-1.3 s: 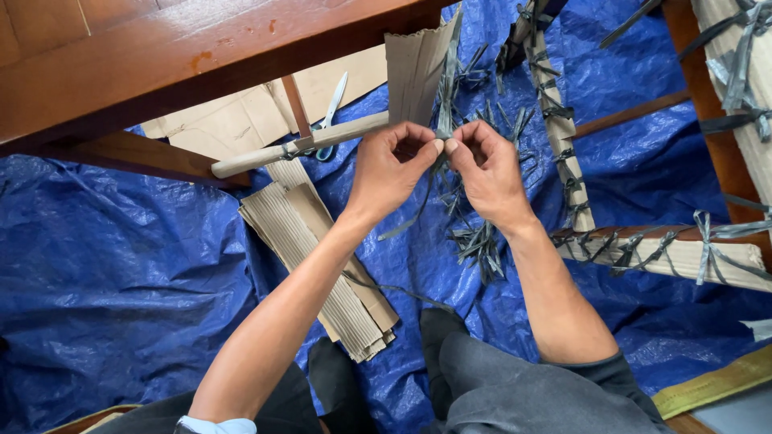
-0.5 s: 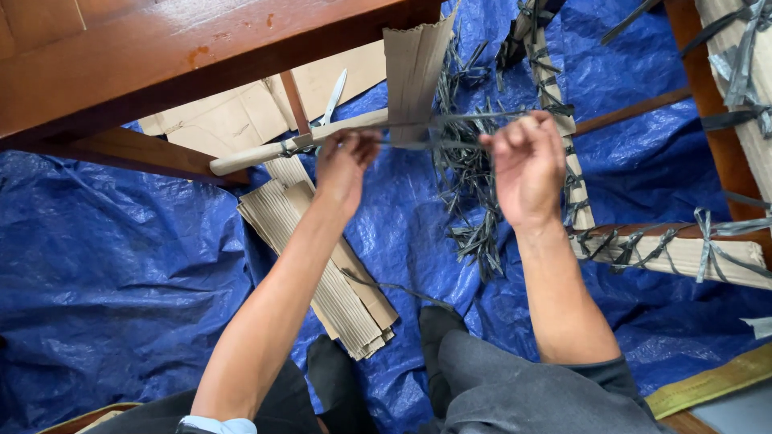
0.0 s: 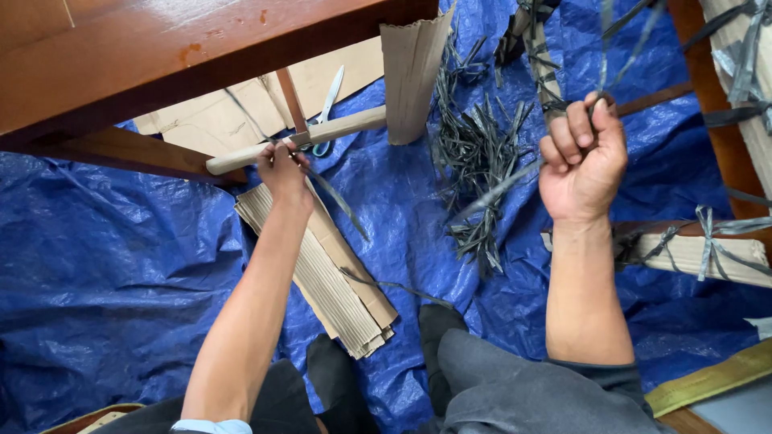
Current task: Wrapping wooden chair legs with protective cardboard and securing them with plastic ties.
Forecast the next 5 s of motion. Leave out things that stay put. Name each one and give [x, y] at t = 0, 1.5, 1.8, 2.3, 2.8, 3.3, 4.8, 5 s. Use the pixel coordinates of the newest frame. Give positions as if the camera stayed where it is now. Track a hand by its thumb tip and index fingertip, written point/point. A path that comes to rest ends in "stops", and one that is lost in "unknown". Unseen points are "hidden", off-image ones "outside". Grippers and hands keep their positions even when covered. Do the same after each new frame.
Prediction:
grey plastic tie strip: [600, 96] [466, 25] [390, 41] [391, 75] [398, 77] [406, 88] [402, 64] [399, 66]
grey plastic tie strip: [302, 166] [402, 226] stops
left hand: [284, 145]/[279, 146] [361, 39]/[368, 36] [363, 57]/[375, 55] [403, 79]/[404, 67] [399, 95]/[396, 86] [408, 115]/[411, 95] [398, 72]/[396, 83] [386, 70]/[386, 71]
right hand: [605, 103]/[593, 113] [453, 18]/[450, 12] [462, 34]/[467, 39] [457, 74]/[444, 54] [430, 75]/[416, 59] [405, 86]/[393, 59] [412, 89]/[407, 73] [413, 79]/[411, 68]

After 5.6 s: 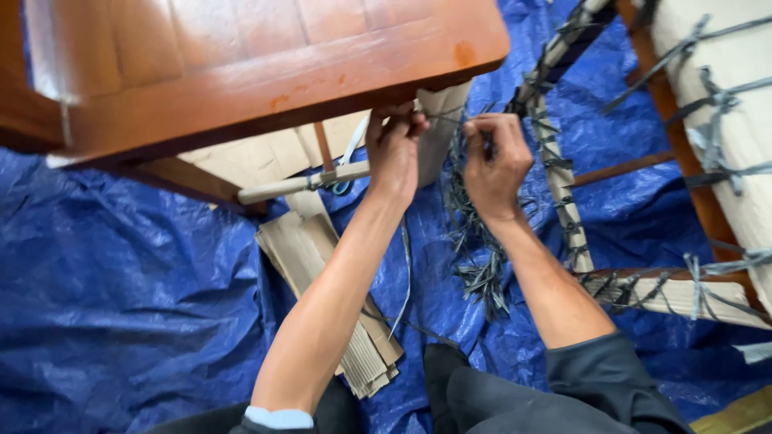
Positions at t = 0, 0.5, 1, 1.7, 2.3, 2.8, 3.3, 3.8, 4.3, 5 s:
grey plastic tie strip: [444, 116] [435, 128] [437, 123] [425, 117] [421, 121] [430, 112] [425, 122] [431, 120] stops
left hand: [406, 112]/[401, 107] [437, 143]/[434, 115] [439, 135]/[434, 126] [418, 130]/[417, 121] [428, 131]/[420, 128] [418, 148]/[429, 106] [410, 139]/[412, 132] [423, 132]/[426, 114] [429, 132]/[437, 111] [430, 127]/[427, 119]
right hand: [472, 122]/[476, 125] [445, 133]/[446, 128] [459, 128]/[462, 109] [454, 127]/[441, 119] [437, 132]/[429, 110] [436, 130]/[430, 120] [437, 118]/[433, 115] [438, 124]/[438, 119] [446, 132]/[440, 123] [439, 126]/[444, 115]

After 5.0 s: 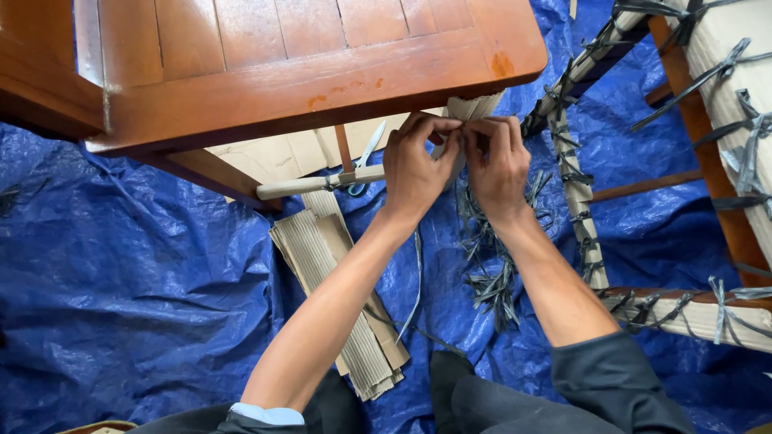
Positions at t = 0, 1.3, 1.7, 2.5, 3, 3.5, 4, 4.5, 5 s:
grey plastic tie strip: [420, 265] [420, 265] [420, 265] [453, 110] [455, 106] [451, 123] [458, 148] [459, 148] [462, 142]
left hand: [458, 134]/[455, 126] [440, 116]/[441, 119] [414, 185]/[414, 183] [437, 116]/[436, 104] [430, 112]/[429, 112] [434, 140]/[428, 146] [446, 181]/[443, 173] [438, 144]/[439, 144] [444, 153]/[443, 143]
right hand: [466, 134]/[472, 124] [482, 133]/[489, 131] [409, 254]/[425, 253] [504, 112]/[496, 107] [490, 117]/[486, 110] [483, 170]/[476, 154] [465, 155]/[459, 140] [454, 163]/[447, 149] [460, 155]/[458, 144]

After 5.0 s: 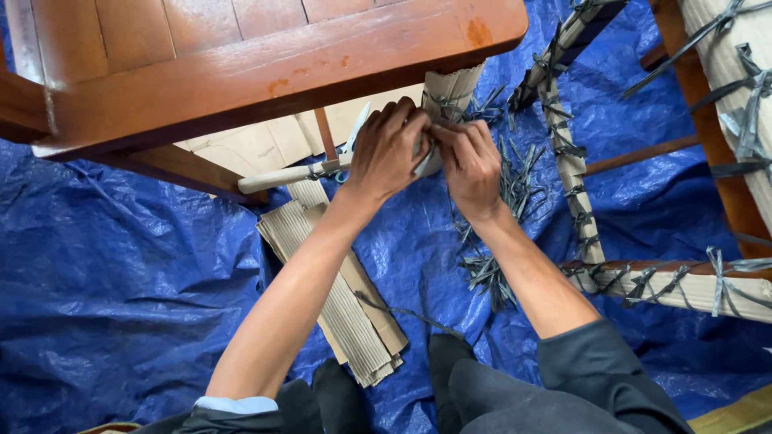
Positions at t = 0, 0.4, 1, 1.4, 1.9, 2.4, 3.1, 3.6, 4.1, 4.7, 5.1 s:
left hand: [427, 137]/[425, 127] [433, 129]/[437, 135] [397, 97]/[395, 100] [398, 102]/[396, 106] [430, 115]/[424, 110] [429, 115]/[424, 117] [427, 121]/[432, 131] [428, 119]/[424, 120] [427, 118]/[430, 126] stops
right hand: [443, 139]/[439, 128] [437, 141]/[440, 138] [468, 133]/[469, 139] [454, 128]/[461, 125] [451, 131]/[449, 134] [440, 138]/[434, 141] [440, 135]/[436, 132] [434, 137]/[433, 128] [425, 141]/[422, 142] [442, 125]/[434, 129] [434, 133]/[433, 123]

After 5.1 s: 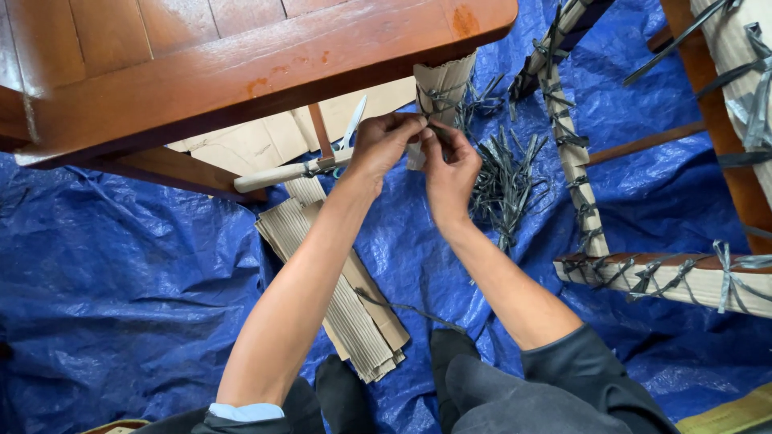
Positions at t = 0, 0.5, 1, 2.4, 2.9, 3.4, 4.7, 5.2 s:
grey plastic tie strip: hidden hidden hidden [450, 192] [452, 208] [419, 220] [422, 104] [420, 120]
left hand: [419, 120]/[423, 124] [421, 122]/[417, 121] [424, 124]/[419, 119] [408, 207]/[406, 199] [422, 227]/[419, 218] [418, 200]/[424, 204] [409, 99]/[415, 89] [414, 129]/[411, 132]
right hand: [429, 132]/[429, 121] [437, 125]/[432, 125] [442, 120]/[434, 127] [457, 198]/[462, 198] [453, 217]/[458, 214] [427, 231]/[429, 227] [455, 91]/[455, 88] [469, 145]/[464, 134]

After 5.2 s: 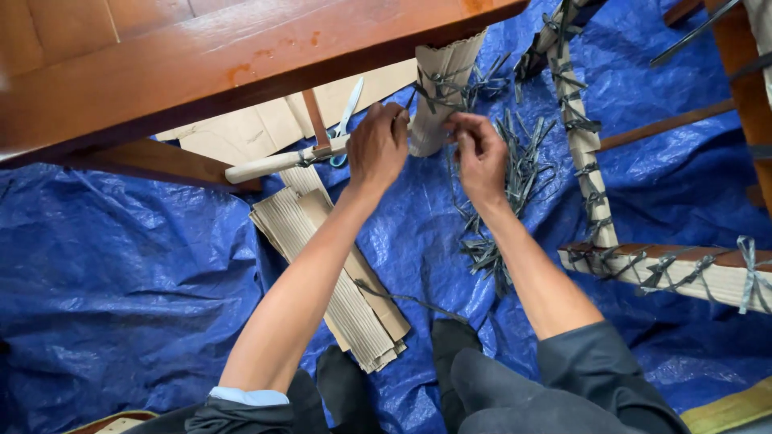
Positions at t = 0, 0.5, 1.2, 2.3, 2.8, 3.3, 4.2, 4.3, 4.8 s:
grey plastic tie strip: [410, 102] [413, 116] [422, 124] [426, 116] [426, 124] [435, 120] [435, 113] [435, 112] [427, 121]
left hand: [404, 113]/[401, 117] [408, 134]/[407, 135] [429, 145]/[423, 144] [425, 119]/[420, 116] [413, 113]/[413, 123] [407, 102]/[411, 111] [423, 110]/[419, 107] [423, 111]/[419, 110] [425, 112]/[427, 116]
right hand: [463, 129]/[457, 118] [458, 131]/[449, 123] [434, 137]/[423, 119] [437, 134]/[432, 123] [438, 131]/[442, 130] [459, 124]/[461, 129] [447, 119]/[445, 123] [447, 121]/[445, 123] [425, 135]/[419, 136]

